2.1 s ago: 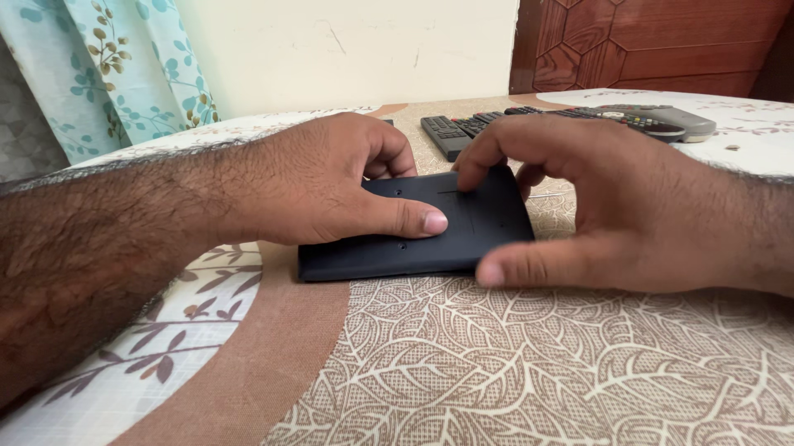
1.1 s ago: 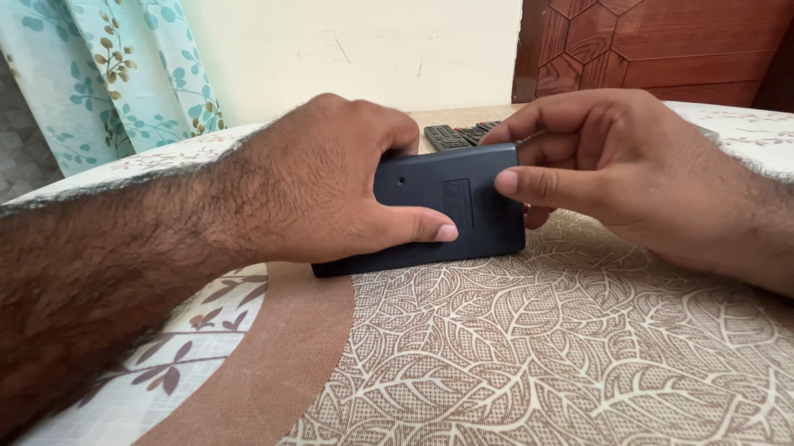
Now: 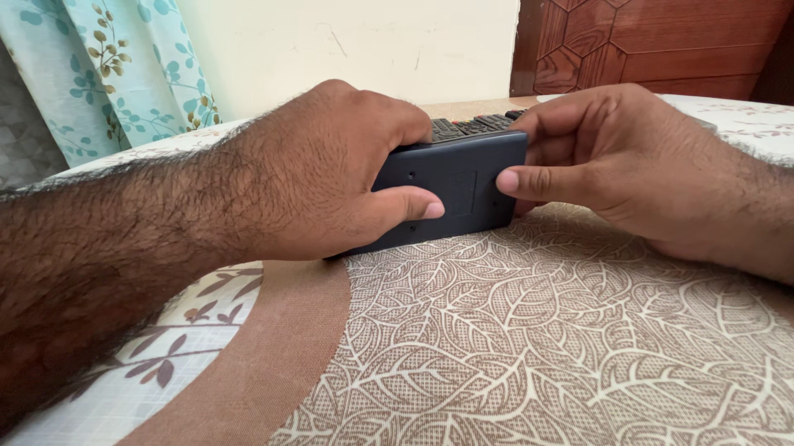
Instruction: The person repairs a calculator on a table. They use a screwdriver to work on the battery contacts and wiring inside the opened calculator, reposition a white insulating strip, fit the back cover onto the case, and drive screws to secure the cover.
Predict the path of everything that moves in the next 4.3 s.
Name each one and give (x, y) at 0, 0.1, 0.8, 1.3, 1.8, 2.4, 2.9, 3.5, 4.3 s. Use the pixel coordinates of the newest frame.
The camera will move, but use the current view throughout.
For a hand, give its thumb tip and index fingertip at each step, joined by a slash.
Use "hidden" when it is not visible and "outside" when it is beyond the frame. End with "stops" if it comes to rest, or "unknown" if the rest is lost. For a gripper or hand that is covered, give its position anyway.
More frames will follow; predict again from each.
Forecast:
dark blue calculator: (424, 195) (426, 195) (429, 187) (435, 181) (438, 176) (431, 154) (430, 131) (457, 119) (471, 116)
left hand: (437, 207)/(403, 174) (441, 196)/(404, 175) (433, 163)/(390, 176) (438, 169)/(401, 182) (480, 160)/(442, 156) (458, 131)/(432, 137) (442, 109)/(423, 113) (425, 127)/(418, 114) (436, 121)/(414, 111)
right hand: (509, 179)/(494, 165) (507, 181)/(488, 167) (503, 192)/(485, 186) (511, 173)/(475, 169) (518, 172)/(474, 152) (477, 205)/(470, 184) (495, 187)/(503, 181) (527, 136)/(535, 136) (506, 164)/(494, 137)

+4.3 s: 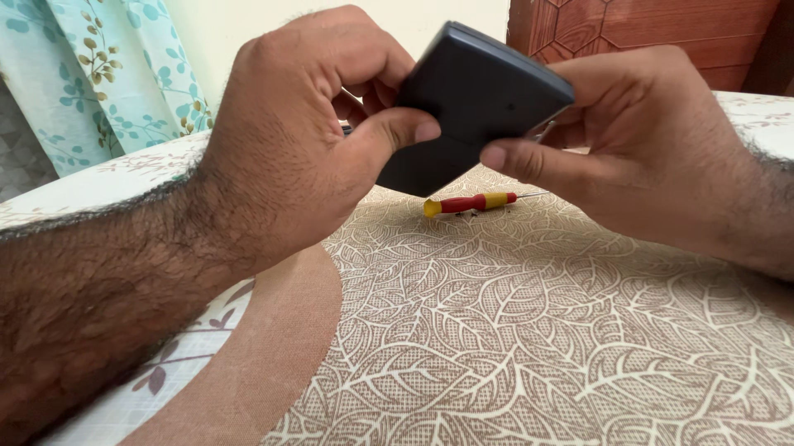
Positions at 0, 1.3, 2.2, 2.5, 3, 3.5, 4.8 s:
dark blue calculator: (462, 114) (439, 119) (469, 168) (460, 173) (444, 185) (379, 162) (389, 214)
red and yellow screwdriver: (479, 202) (479, 202) (479, 202) (479, 202) (479, 202) (479, 202) (512, 171)
left hand: (426, 119)/(404, 110) (397, 98)/(394, 135) (432, 178)/(446, 202) (431, 183)/(445, 205) (425, 156)/(435, 190) (348, 119)/(348, 146) (378, 178)/(362, 202)
right hand: (499, 161)/(487, 134) (501, 99)/(476, 132) (501, 177)/(484, 140) (497, 180)/(470, 149) (486, 208)/(460, 170) (479, 200)/(459, 162) (475, 208)/(477, 195)

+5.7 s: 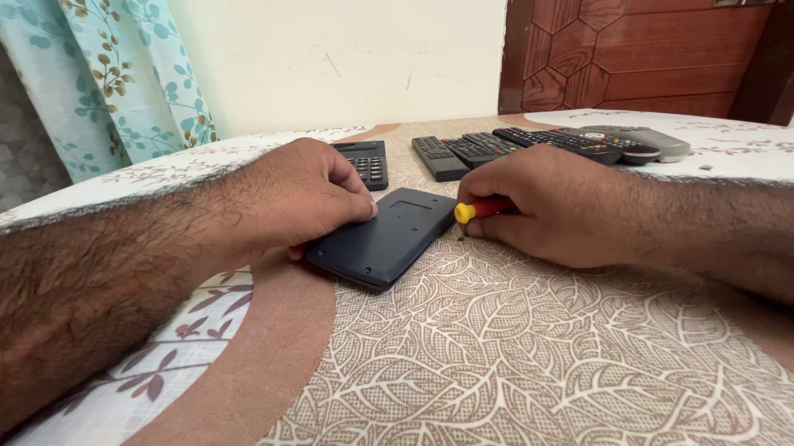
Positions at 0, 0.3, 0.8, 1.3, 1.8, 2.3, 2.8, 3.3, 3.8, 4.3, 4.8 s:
dark blue calculator: (383, 237) (377, 243) (383, 254) (389, 255) (404, 266) (384, 266) (369, 267) (362, 270) stops
left hand: (375, 203)/(361, 215) (360, 208)/(344, 221) (378, 216)/(340, 228) (359, 204)/(373, 194) (331, 283)/(475, 256) (400, 313)/(440, 238) (406, 312)/(405, 244) (412, 309)/(422, 197) (407, 314)/(416, 207) (408, 310)/(407, 219) (411, 309)/(405, 223)
right hand: (467, 239)/(465, 220) (471, 238)/(450, 218) (466, 242)/(454, 219) (467, 235)/(467, 214) (473, 226)/(482, 213) (463, 216)/(468, 218) (454, 236)/(462, 241) (444, 220)/(465, 239) (446, 223)/(467, 243) (454, 236)/(460, 234) (444, 237)/(473, 237)

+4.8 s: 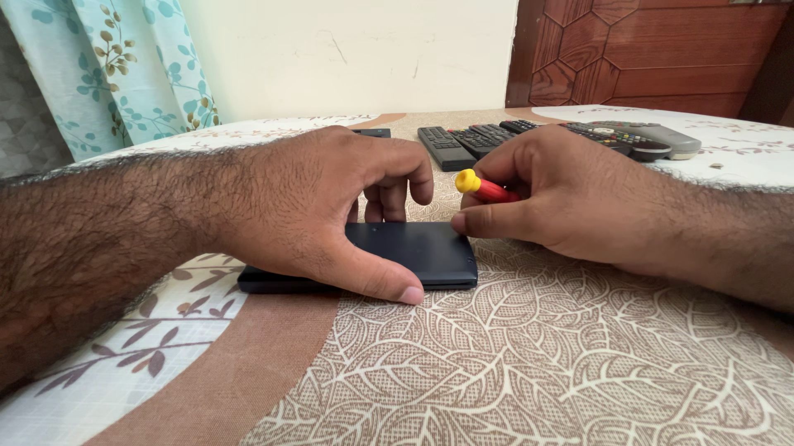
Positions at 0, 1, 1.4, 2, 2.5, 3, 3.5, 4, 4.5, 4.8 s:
red and yellow screwdriver: (499, 193) (494, 189) (493, 190) (496, 180) (495, 130) (488, 132) (482, 137) (474, 141) (482, 156) (479, 141)
left hand: (414, 295)/(409, 209) (417, 297)/(412, 214) (418, 298)/(412, 210) (413, 298)/(410, 227) (419, 301)/(430, 241) stops
right hand: (449, 224)/(478, 225) (468, 212)/(479, 222) (464, 227)/(473, 231) (470, 189)/(464, 197) (498, 120)/(478, 115) (488, 127)/(469, 119) (481, 132)/(457, 121) (473, 169)/(443, 149) (480, 184)/(444, 162) (478, 168)/(457, 159)

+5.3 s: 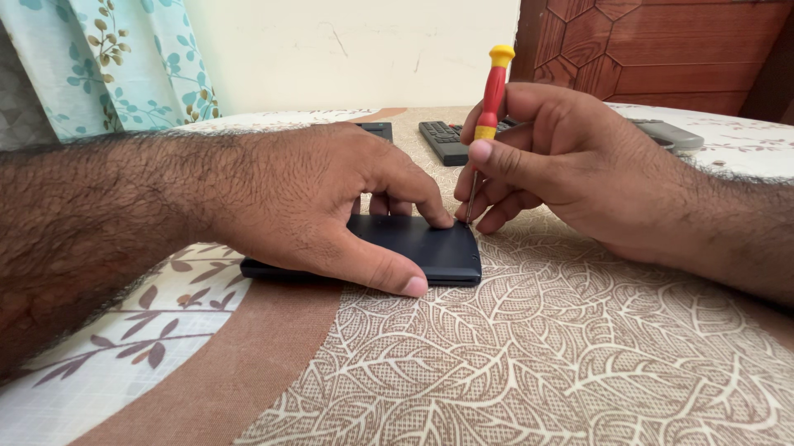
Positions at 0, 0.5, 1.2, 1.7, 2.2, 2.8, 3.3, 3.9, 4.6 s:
red and yellow screwdriver: (486, 124) (486, 126) (480, 127) (475, 131) (474, 127) (477, 136) (475, 133) (481, 135) (472, 138)
left hand: (418, 291)/(430, 231) (420, 294)/(431, 233) (417, 297)/(431, 232) (483, 120)/(464, 125) (474, 109)/(494, 129) (496, 125)/(480, 145) (493, 100)/(486, 125) (498, 103)/(489, 134) (494, 110)/(482, 143)
right hand: (480, 143)/(464, 153) (474, 155)/(462, 152) (468, 158)/(459, 152) (468, 171)/(449, 156) (490, 167)/(470, 174) (472, 180)/(453, 170) (471, 171)/(459, 172) (476, 169)/(458, 170) (480, 172)/(462, 177)

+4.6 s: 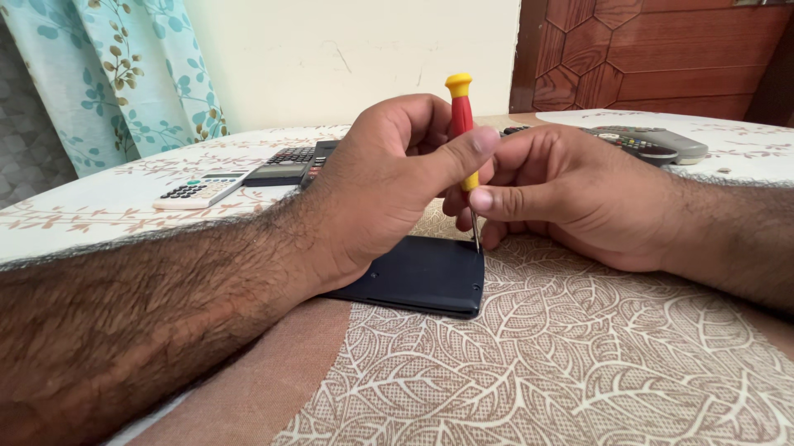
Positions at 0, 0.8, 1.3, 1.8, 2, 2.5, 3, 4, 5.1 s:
dark blue calculator: (376, 270) (376, 270) (376, 270) (394, 277) (368, 275) (369, 273) (389, 270) stops
red and yellow screwdriver: (466, 157) (476, 153) (516, 110) (549, 147) (532, 192) (519, 202) (519, 199) (523, 201) (533, 204)
left hand: (487, 132)/(477, 162) (489, 145)/(483, 146) (445, 268)/(414, 228) (413, 307)/(455, 270) (442, 209)/(398, 224) (435, 267)/(336, 243) (431, 294)/(387, 227) (435, 290)/(389, 232) (429, 288)/(389, 230)
right hand: (476, 189)/(459, 193) (480, 189)/(466, 187) (505, 145)/(503, 151) (510, 178)/(500, 189) (487, 236)/(475, 230) (475, 240)/(469, 230) (479, 221)/(471, 221) (489, 228)/(474, 220) (489, 241)/(482, 240)

